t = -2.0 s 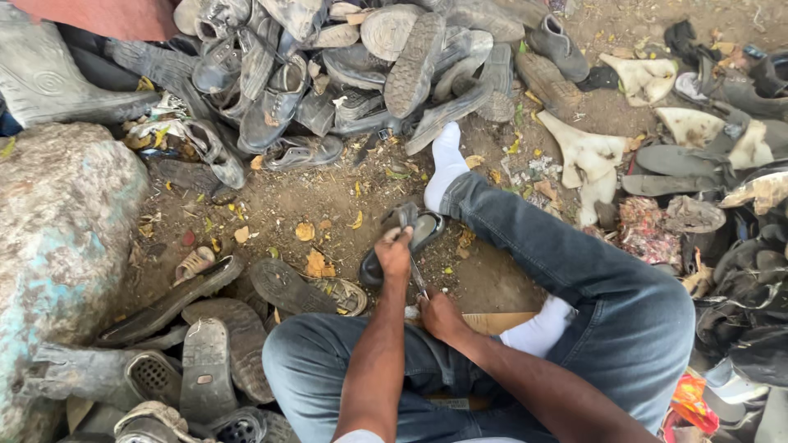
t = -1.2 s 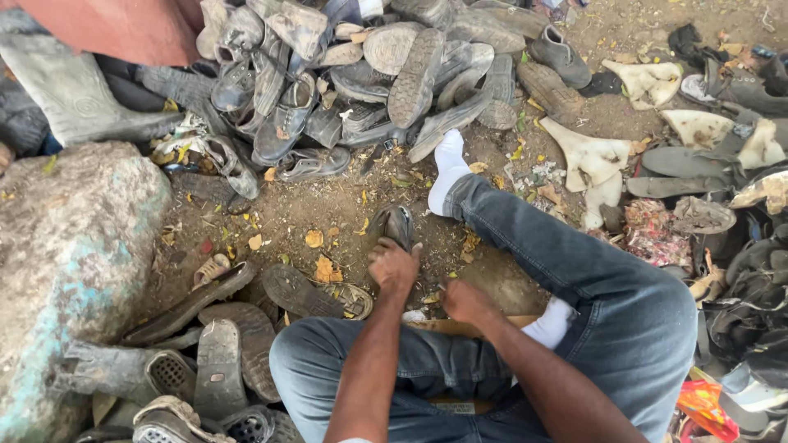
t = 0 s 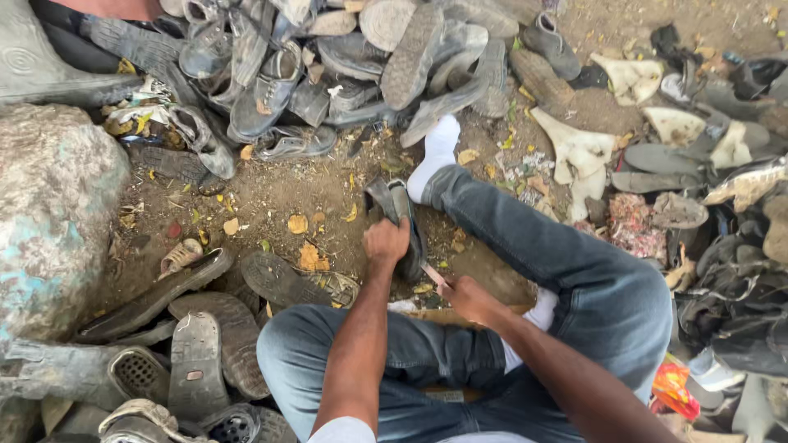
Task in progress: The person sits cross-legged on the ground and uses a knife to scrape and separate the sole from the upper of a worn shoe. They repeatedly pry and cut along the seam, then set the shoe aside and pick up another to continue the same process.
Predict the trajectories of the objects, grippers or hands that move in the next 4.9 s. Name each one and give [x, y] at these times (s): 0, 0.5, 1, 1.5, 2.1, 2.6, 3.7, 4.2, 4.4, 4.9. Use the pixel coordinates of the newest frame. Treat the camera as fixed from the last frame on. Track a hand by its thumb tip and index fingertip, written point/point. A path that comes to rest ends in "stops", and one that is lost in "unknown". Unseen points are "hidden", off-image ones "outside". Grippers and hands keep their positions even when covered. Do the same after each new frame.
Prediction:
knife with blue handle: [435, 277] [425, 299] [429, 282] [434, 271] [440, 258] [426, 248] [567, 235] hidden hidden hidden
worn black shoe with gridded sole: [404, 231] [406, 230] [408, 228] [410, 226] [407, 226] [406, 223] [420, 222] [408, 217] [406, 218] [402, 214]
grey and blue insole: hidden hidden hidden [413, 220] [403, 212] [405, 212] [648, 176] hidden hidden hidden
left hand: [407, 217]/[391, 230] [399, 206]/[386, 223] [395, 206]/[388, 223] [391, 203]/[389, 212] [386, 220]/[379, 231] [384, 210]/[393, 182] [409, 219]/[390, 169] [393, 224]/[355, 188] [390, 224]/[356, 189] [386, 227]/[358, 191]
right hand: [436, 285]/[442, 287] [432, 319]/[437, 318] [427, 291]/[429, 286] [413, 284]/[420, 282] [434, 256]/[444, 259] [435, 266]/[438, 257] [613, 192]/[580, 194] [409, 224]/[408, 214] [400, 218]/[398, 208] [409, 226]/[411, 227]

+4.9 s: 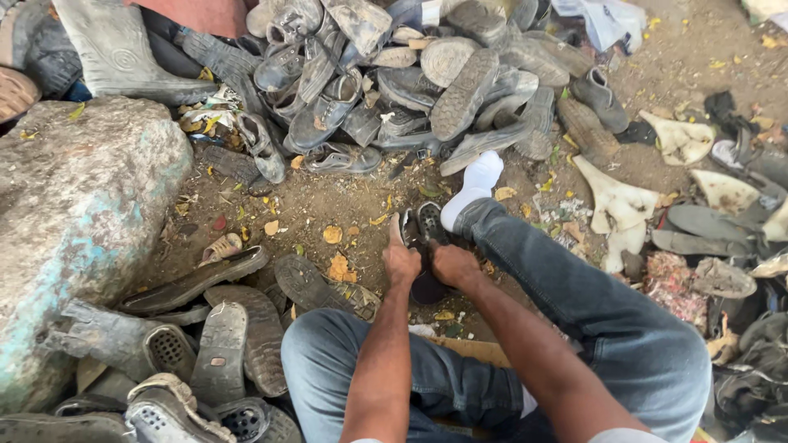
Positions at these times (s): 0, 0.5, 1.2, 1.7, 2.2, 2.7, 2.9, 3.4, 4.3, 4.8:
knife with blue handle: hidden hidden [451, 283] [462, 284] [474, 285] [478, 255] [475, 231] [493, 142] [496, 250] [474, 252]
worn black shoe with gridded sole: [433, 240] [437, 244] [440, 252] [431, 224] [437, 243] [296, 256] hidden hidden hidden hidden
dark shoe upper: [417, 262] [415, 264] [413, 271] [474, 258] hidden hidden hidden hidden hidden hidden
black lace-up shoe: [484, 145] [484, 145] [484, 145] [484, 145] [484, 145] [484, 145] [484, 145] [490, 149] [395, 245] [424, 246]
left hand: [414, 252]/[392, 213] [410, 248]/[385, 218] [408, 265]/[382, 236] [470, 254]/[442, 233] [433, 242]/[418, 247] [305, 289]/[306, 274] [212, 341]/[224, 327] [399, 251]/[390, 242] [433, 267]/[417, 267] [425, 271]/[424, 272]
right hand: [436, 254]/[438, 255] [440, 263]/[450, 279] [463, 301]/[465, 299] [470, 326]/[470, 313] [480, 304]/[481, 286] [481, 278]/[488, 259] [471, 250]/[481, 241] [458, 153]/[495, 154] [479, 280]/[488, 284] [465, 284]/[476, 285]

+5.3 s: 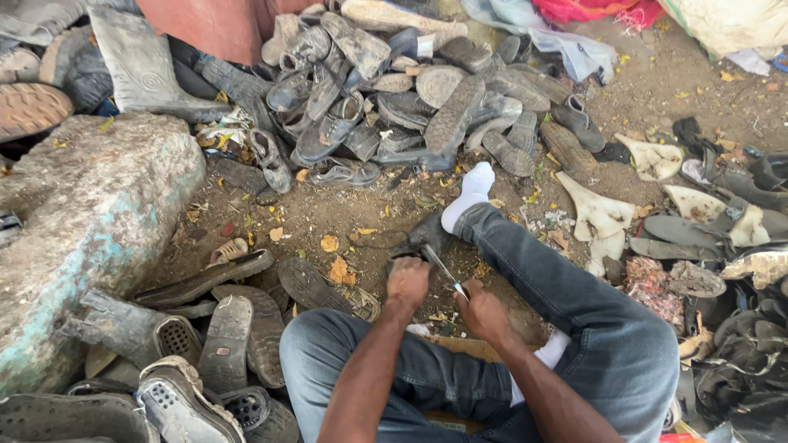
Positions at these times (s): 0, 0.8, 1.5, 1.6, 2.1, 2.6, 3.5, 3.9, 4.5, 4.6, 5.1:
knife with blue handle: [447, 273] [436, 290] [427, 286] [424, 286] [429, 307] [424, 334] [457, 340] [458, 334] [459, 326] [465, 330] [453, 285]
black lace-up shoe: [422, 244] [418, 252] [416, 251] [416, 251] [421, 254] [428, 255] [457, 267] [459, 265] [460, 268] [448, 275] [427, 283]
left hand: [419, 272]/[423, 268] [413, 285]/[412, 283] [411, 275]/[407, 273] [410, 274]/[405, 272] [425, 278]/[422, 275] [432, 280]/[430, 277] [465, 265]/[465, 261] [474, 258]/[477, 257] [449, 298]/[448, 296] [451, 299]/[450, 298] [445, 259]/[439, 261]
right hand: [457, 292]/[466, 288] [455, 317]/[452, 293] [431, 301]/[433, 299] [424, 296]/[431, 301] [427, 309]/[431, 318] [422, 336]/[421, 345] [455, 341]/[451, 345] [443, 322]/[435, 325] [451, 329]/[450, 336] [458, 331]/[459, 336] [441, 278]/[444, 278]

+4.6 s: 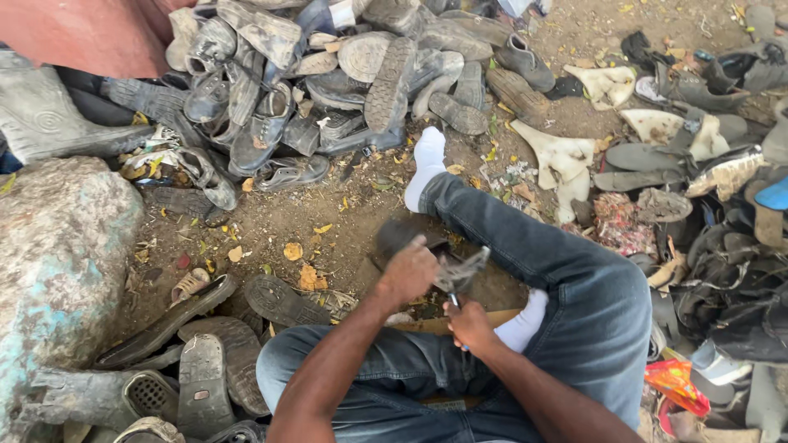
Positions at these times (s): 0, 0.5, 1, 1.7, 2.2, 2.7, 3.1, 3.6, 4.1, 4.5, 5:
knife with blue handle: [453, 298] [432, 258] [431, 276] [426, 294] [432, 292] [434, 267] [427, 271] [427, 290] [416, 322] [421, 313] [450, 279]
black lace-up shoe: [422, 252] [403, 265] [403, 268] [403, 265] [406, 263] [403, 253] [399, 260] [399, 259] [397, 256] [398, 246] [412, 229]
left hand: [433, 272]/[432, 271] [419, 234]/[413, 236] [412, 237]/[410, 238] [396, 229]/[398, 230] [404, 219]/[407, 226] [427, 240]/[410, 235] [417, 236]/[405, 231] [405, 228]/[400, 221] [396, 223]/[394, 219] [431, 268]/[386, 232] [433, 237]/[393, 220]
right hand: [447, 301]/[449, 304] [418, 254]/[422, 253] [426, 282]/[431, 289] [427, 304]/[433, 301] [430, 293]/[431, 295] [428, 273]/[429, 268] [424, 278]/[424, 272] [431, 304]/[432, 304] [417, 332]/[420, 336] [414, 319]/[419, 322] [444, 282]/[450, 278]

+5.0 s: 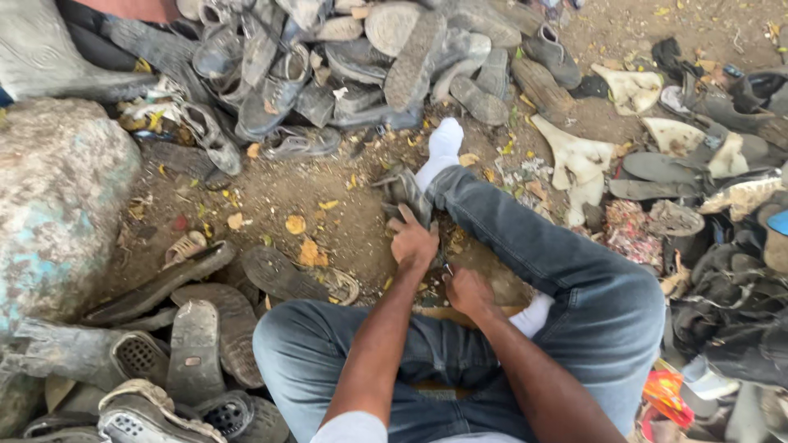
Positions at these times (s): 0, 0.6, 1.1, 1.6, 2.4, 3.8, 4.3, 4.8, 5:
knife with blue handle: [448, 269] [439, 273] [431, 276] [430, 283] hidden [437, 267] [452, 253] [438, 265] [443, 280]
dark shoe upper: hidden hidden hidden [386, 233] [384, 239] [377, 248] [366, 245] [391, 242] [363, 248]
left hand: [437, 225]/[398, 204] [424, 231]/[397, 211] [418, 225]/[394, 210] [397, 231]/[387, 234] [392, 219]/[385, 220] [383, 224]/[376, 222] [370, 209]/[356, 211] [412, 228]/[393, 209] [384, 223]/[364, 216]
right hand: [443, 272]/[448, 269] [431, 292]/[436, 293] [430, 293]/[440, 285] [426, 288]/[433, 278] [404, 225]/[401, 204] [449, 289]/[441, 263] [467, 276]/[460, 265] [445, 280]/[440, 261] [447, 290]/[442, 271]

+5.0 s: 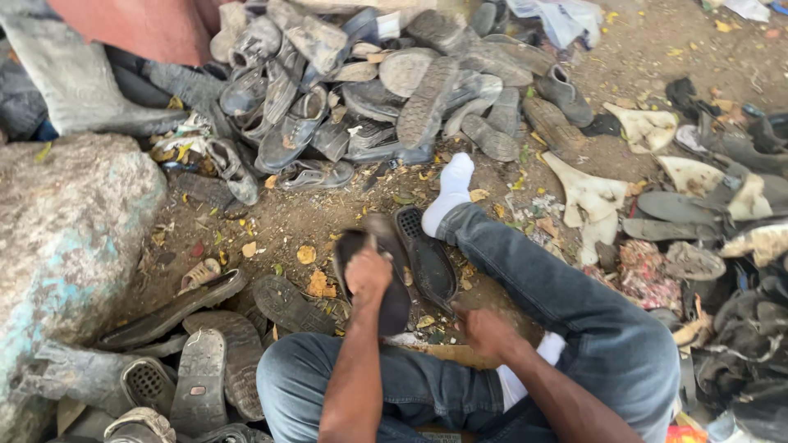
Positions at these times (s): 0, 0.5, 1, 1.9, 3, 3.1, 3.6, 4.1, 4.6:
knife with blue handle: [453, 313] [447, 294] [455, 263] [397, 196] [434, 241] [441, 248] [450, 237] [443, 260] [408, 247]
dusty dark slip-on shoe: [390, 153] [390, 153] [390, 153] [390, 153] [392, 247] [392, 240] [404, 240] [397, 246] [393, 253]
left hand: [395, 253]/[376, 246] [641, 296]/[632, 270] [419, 241]/[412, 252] [386, 248]/[377, 243] [409, 260]/[390, 238] [418, 266]/[396, 239] [417, 258]/[416, 253] [404, 256]/[410, 253] [399, 263]/[404, 261]
right hand: [457, 323]/[452, 303] [456, 306]/[456, 293] [463, 282]/[464, 265] [415, 202]/[414, 192] [427, 267]/[437, 265] [439, 270]/[447, 269] [453, 260]/[455, 261] [450, 275]/[456, 271] [422, 263]/[430, 271]

